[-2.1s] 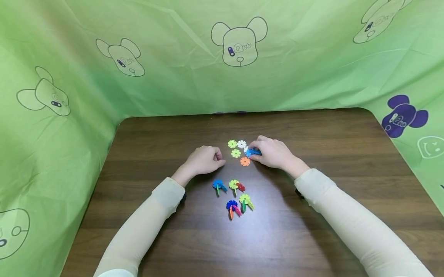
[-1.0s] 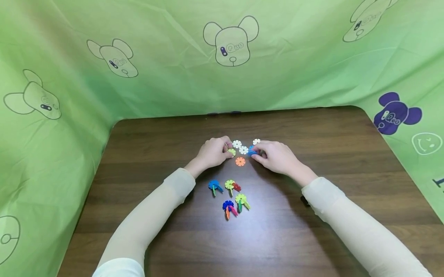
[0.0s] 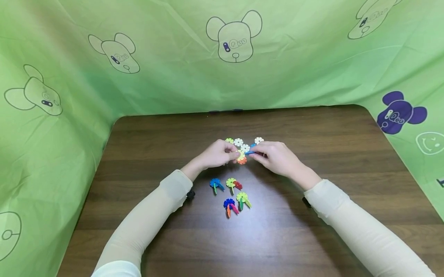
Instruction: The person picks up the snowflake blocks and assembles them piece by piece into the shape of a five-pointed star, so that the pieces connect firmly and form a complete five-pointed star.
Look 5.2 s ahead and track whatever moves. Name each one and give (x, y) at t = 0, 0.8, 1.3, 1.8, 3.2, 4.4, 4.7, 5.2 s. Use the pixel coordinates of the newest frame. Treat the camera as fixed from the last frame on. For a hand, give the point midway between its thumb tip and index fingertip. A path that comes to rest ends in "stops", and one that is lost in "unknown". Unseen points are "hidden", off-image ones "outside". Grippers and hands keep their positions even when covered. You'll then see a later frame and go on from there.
lime snowflake block: (241, 155) (241, 158) (237, 156) (228, 150) (237, 153) (229, 152) (222, 153) (224, 156)
blue snowflake block: (250, 153) (247, 155) (244, 152) (234, 145) (243, 148) (235, 146) (227, 148) (230, 150)
orange snowflake block: (242, 160) (242, 160) (242, 160) (241, 158) (247, 154) (237, 152) (230, 154) (232, 158)
left hand: (250, 157) (250, 160) (247, 157) (239, 151) (248, 155) (241, 152) (235, 154) (237, 156)
right hand: (262, 156) (259, 158) (255, 154) (251, 160) (258, 157) (260, 149) stops

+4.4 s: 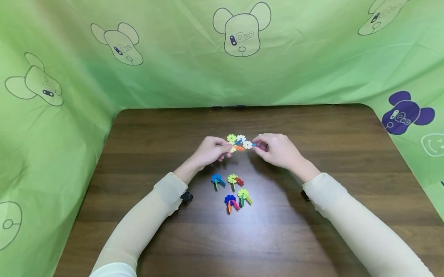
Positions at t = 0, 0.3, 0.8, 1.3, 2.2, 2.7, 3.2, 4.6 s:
lime snowflake block: (232, 148) (225, 149) (227, 152) (233, 154) (236, 154) (236, 156) (224, 147) (219, 145)
blue snowflake block: (239, 142) (231, 145) (234, 147) (239, 150) (243, 152) (243, 153) (230, 143) (224, 141)
orange snowflake block: (240, 148) (233, 151) (235, 155) (240, 157) (243, 159) (244, 160) (232, 149) (227, 147)
white snowflake block: (248, 145) (247, 145) (247, 148) (253, 146) (250, 148) (249, 149) (236, 138) (230, 137)
left hand: (244, 149) (238, 150) (240, 153) (245, 156) (247, 157) (247, 157) (236, 149) (231, 147)
right hand: (264, 146) (262, 144) (260, 147) (266, 146) (264, 148) (263, 149) (262, 158) (251, 175)

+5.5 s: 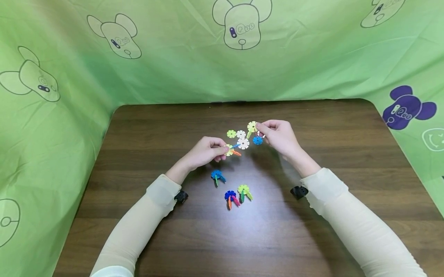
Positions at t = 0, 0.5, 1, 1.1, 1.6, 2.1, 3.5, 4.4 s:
lime snowflake block: (229, 150) (225, 147) (220, 142) (218, 139) (220, 144) (219, 143) (214, 141) (219, 156)
blue snowflake block: (236, 146) (232, 143) (227, 140) (227, 141) (227, 143) (227, 146) hidden hidden
orange snowflake block: (237, 153) (232, 150) (225, 148) (223, 149) hidden hidden (221, 151) (226, 156)
white snowflake block: (243, 143) (241, 142) (235, 142) (234, 143) (237, 148) (236, 148) stops
lime and red snowflake cluster: (252, 129) (250, 130) (248, 134) (248, 135) (249, 139) (248, 139) (243, 137) (237, 136)
blue snowflake block: (257, 140) (257, 140) (257, 140) hidden hidden hidden (259, 140) (248, 147)
left hand: (241, 152) (239, 147) (240, 137) (243, 139) (247, 149) (246, 148) (241, 143) (245, 141)
right hand: (268, 128) (265, 130) (264, 136) (263, 137) (264, 141) (261, 141) (270, 141) (260, 148)

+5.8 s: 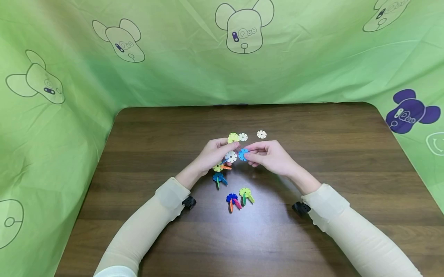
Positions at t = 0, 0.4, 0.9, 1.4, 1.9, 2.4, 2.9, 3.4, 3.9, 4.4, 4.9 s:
lime snowflake block: (218, 167) (219, 168) (220, 169) (203, 159) (193, 153) (194, 153) (200, 156) (211, 163) (218, 166) (220, 168) (220, 170)
blue snowflake block: hidden (226, 164) (227, 164) (209, 154) (197, 146) (199, 147) (204, 150) (215, 156) (222, 160) (224, 161) (224, 163)
orange snowflake block: (227, 168) (229, 169) (230, 170) (213, 158) (201, 150) (203, 151) (208, 154) (221, 160) (228, 163) (229, 164) (229, 166)
white snowflake block: (231, 157) (232, 158) (233, 159) (214, 147) (201, 140) (203, 141) (209, 143) (220, 148) (226, 154) (228, 157) (227, 158)
lime and red snowflake cluster: (233, 139) (234, 140) (233, 139) (214, 132) (200, 126) (202, 126) (207, 128) (217, 134) (223, 137) (223, 140) (222, 142)
blue snowflake block: (243, 155) (244, 156) (243, 154) (225, 141) (212, 133) (213, 134) (219, 137) (230, 142) (235, 143) (236, 145) (236, 147)
blue and green snowflake cluster: (219, 179) (219, 179) (219, 179) (219, 179) (219, 179) (220, 181) (229, 165) (249, 139) stops
left hand: (250, 146) (252, 148) (251, 148) (231, 136) (217, 128) (218, 129) (225, 131) (235, 136) (244, 145) (245, 148) (246, 148)
right hand: (256, 154) (257, 155) (256, 153) (252, 147) (235, 170) (232, 176) (244, 161) (265, 139) (265, 141) stops

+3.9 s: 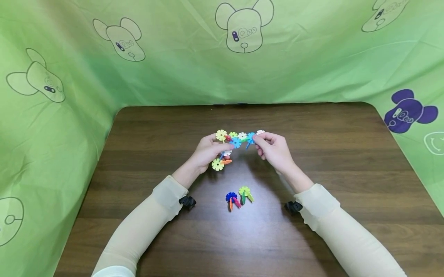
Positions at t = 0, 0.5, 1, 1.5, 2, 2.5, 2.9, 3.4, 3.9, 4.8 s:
lime snowflake block: (218, 165) (219, 167) (220, 169) (221, 170) (220, 166) (219, 165) (220, 165) (224, 165) (230, 170) (243, 181)
blue snowflake block: (222, 158) (223, 160) (224, 162) (225, 163) (223, 158) (221, 157) (222, 156) (226, 157) (231, 162) (240, 174)
orange snowflake block: (228, 162) (229, 163) (229, 165) (231, 166) (229, 161) (227, 160) (229, 159) (232, 160) (238, 163) (247, 171)
white snowflake block: (226, 153) (228, 156) (227, 157) (228, 158) (225, 151) (223, 149) (224, 148) (227, 149) (231, 153) (236, 165)
lime and red snowflake cluster: (223, 136) (223, 139) (222, 141) (223, 142) (218, 136) (216, 135) (217, 135) (220, 135) (224, 145) (223, 162)
blue snowflake block: (235, 142) (236, 144) (235, 146) (237, 147) (233, 139) (230, 138) (232, 138) (235, 138) (237, 140) (233, 151)
blue and green snowflake cluster: (250, 139) (249, 140) (249, 142) (248, 143) (245, 132) (242, 129) (243, 129) (247, 129) (246, 129) (235, 135)
white snowflake block: (260, 132) (260, 132) (260, 132) (260, 132) (260, 132) (261, 133) (260, 138) (249, 146) (249, 145) (245, 148)
left hand: (244, 144) (245, 147) (246, 147) (248, 147) (244, 142) (237, 136) (238, 135) (241, 136) (243, 139) (250, 137)
right hand: (265, 140) (265, 141) (264, 143) (264, 143) (270, 132) (272, 132) (272, 137) (262, 148) stops

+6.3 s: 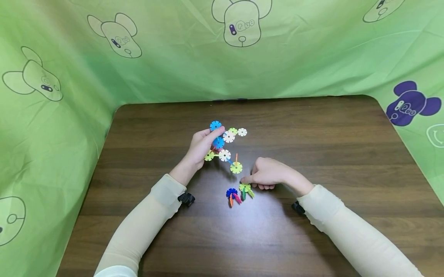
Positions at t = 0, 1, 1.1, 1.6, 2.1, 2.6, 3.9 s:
lime snowflake block: (237, 168) (239, 169) (241, 170) (245, 171) (245, 170) (244, 171) (225, 155)
blue snowflake block: (230, 162) (233, 162) (234, 164) (238, 165) (239, 164) (237, 165) (218, 152)
orange snowflake block: (237, 158) (239, 159) (241, 160) (245, 161) (244, 159) (244, 161) (223, 146)
white snowflake block: (225, 155) (226, 156) (228, 157) (232, 158) (232, 158) (231, 159) (211, 148)
lime and red snowflake cluster: (210, 155) (213, 156) (214, 157) (217, 159) (217, 159) (217, 160) (197, 154)
blue snowflake block: (219, 142) (221, 144) (223, 147) (226, 149) (226, 149) (226, 150) (202, 141)
blue and green snowflake cluster: (216, 128) (218, 129) (220, 130) (222, 131) (221, 131) (221, 132) (193, 127)
white snowflake block: (228, 136) (231, 138) (233, 138) (236, 139) (235, 138) (235, 140) (208, 130)
lime and green snowflake cluster: (246, 190) (252, 154) (252, 145) (253, 133) (253, 135) (252, 138) (221, 124)
left hand: (234, 134) (240, 134) (241, 135) (245, 138) (244, 138) (245, 139) (219, 128)
right hand: (261, 185) (269, 154) (269, 146) (267, 136) (267, 138) (266, 142) (256, 130)

